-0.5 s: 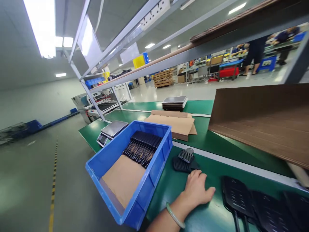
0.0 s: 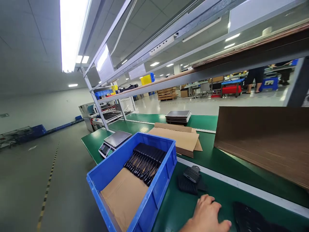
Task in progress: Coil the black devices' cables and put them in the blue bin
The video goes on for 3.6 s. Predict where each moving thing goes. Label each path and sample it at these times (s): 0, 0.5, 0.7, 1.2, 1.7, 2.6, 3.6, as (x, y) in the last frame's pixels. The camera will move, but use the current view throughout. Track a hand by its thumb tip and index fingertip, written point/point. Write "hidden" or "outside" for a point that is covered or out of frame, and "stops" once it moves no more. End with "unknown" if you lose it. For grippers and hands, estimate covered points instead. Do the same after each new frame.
left hand: (230, 224)/(222, 206) (233, 229)/(230, 212) (234, 231)/(231, 213) (252, 230)/(247, 224) outside outside outside

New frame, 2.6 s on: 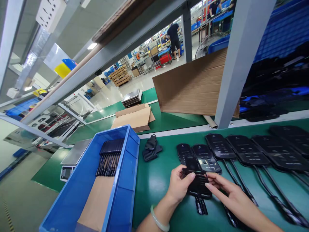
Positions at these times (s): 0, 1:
black slotted mounting plate: (197, 180) (202, 175)
left hand: (196, 173)/(192, 173) (204, 183)/(200, 177)
right hand: (204, 181)/(203, 177) (210, 186)/(206, 180)

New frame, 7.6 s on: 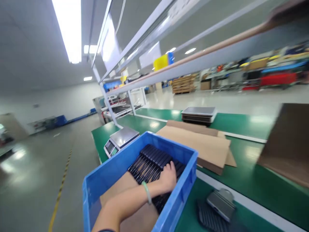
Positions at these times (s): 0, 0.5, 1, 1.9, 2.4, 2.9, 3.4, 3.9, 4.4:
bunch of black cabled devices: (175, 169) (173, 140) outside outside stops
left hand: (174, 175)/(172, 161) (179, 151)/(166, 134) outside/(206, 224) unknown

